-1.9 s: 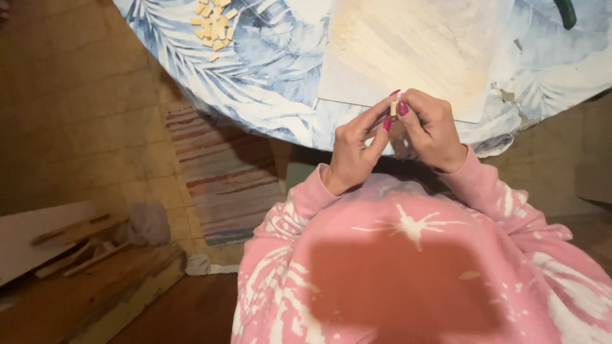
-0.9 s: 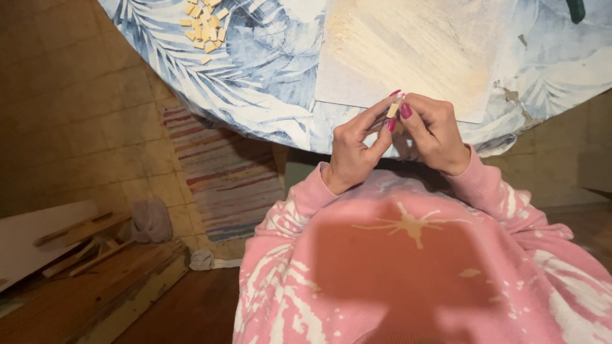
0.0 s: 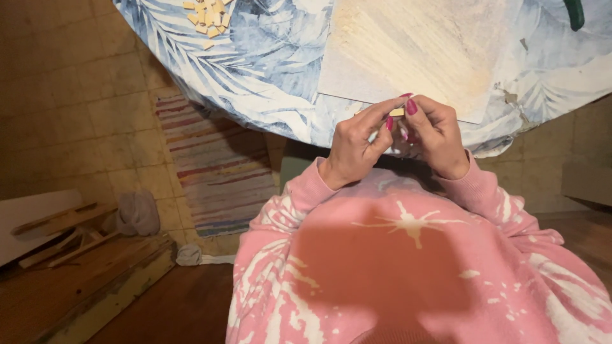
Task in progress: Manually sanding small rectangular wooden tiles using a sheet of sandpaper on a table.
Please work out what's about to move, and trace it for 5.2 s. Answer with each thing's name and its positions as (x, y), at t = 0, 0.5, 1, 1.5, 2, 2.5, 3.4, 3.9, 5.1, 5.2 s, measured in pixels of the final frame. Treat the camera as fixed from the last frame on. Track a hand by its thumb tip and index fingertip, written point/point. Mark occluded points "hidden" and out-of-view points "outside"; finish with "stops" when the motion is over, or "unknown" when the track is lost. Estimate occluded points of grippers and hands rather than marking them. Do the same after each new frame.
small rectangular wooden tile: (397, 112) (394, 108) (392, 111) (393, 113) hidden hidden (386, 102) hidden outside outside
left hand: (390, 122)/(400, 97) (389, 124)/(390, 88) (391, 127)/(392, 94) (390, 132)/(390, 96) (393, 143)/(375, 96) (393, 146)/(372, 97) (379, 121)/(389, 90) (388, 124)/(395, 94) (349, 100)/(359, 77) (347, 100)/(356, 79)
right hand: (409, 107)/(396, 117) (405, 108)/(400, 119) (403, 114)/(397, 123) (397, 115)/(394, 124) (415, 95)/(424, 95) (389, 75)/(391, 70) (398, 108)/(390, 109) (392, 108)/(390, 108) outside outside

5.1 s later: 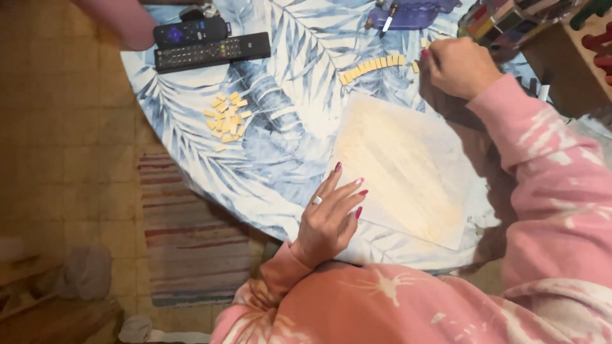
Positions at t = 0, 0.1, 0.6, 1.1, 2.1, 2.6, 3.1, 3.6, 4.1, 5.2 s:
small rectangular wooden tile: (415, 67) (415, 67) (404, 67) (402, 63) (399, 50) (399, 50) (399, 50) (399, 50) hidden hidden
small rectangular wooden tile: (220, 147) (220, 147) (220, 147) (220, 147) (220, 147) hidden hidden hidden (368, 218) (406, 213)
left hand: (350, 210)/(362, 195) (348, 211)/(358, 196) (349, 209)/(357, 192) (349, 208)/(357, 191) (216, 163)/(198, 153) (226, 133)/(199, 131) (236, 130)/(226, 126) (358, 224)/(354, 215) (367, 222)/(370, 205) (382, 258)/(381, 209)
right hand: (428, 60)/(437, 64) (431, 58)/(434, 56) (409, 76)/(414, 64) (406, 73)/(413, 62) (419, 196)/(420, 191) (388, 203)/(385, 197) (378, 204)/(372, 198) (371, 215)/(363, 216) (376, 202)/(372, 208) (410, 207)/(420, 207)

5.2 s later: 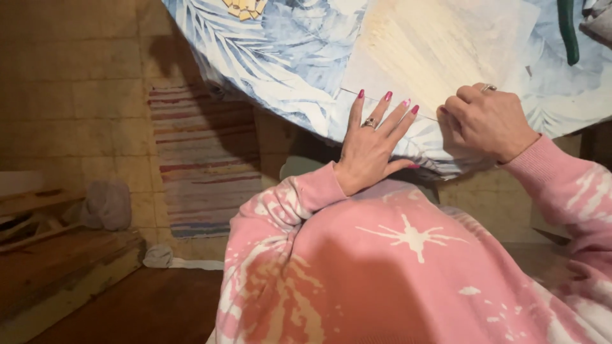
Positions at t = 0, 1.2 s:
right hand: (444, 112)/(455, 113) (415, 96)/(417, 95)

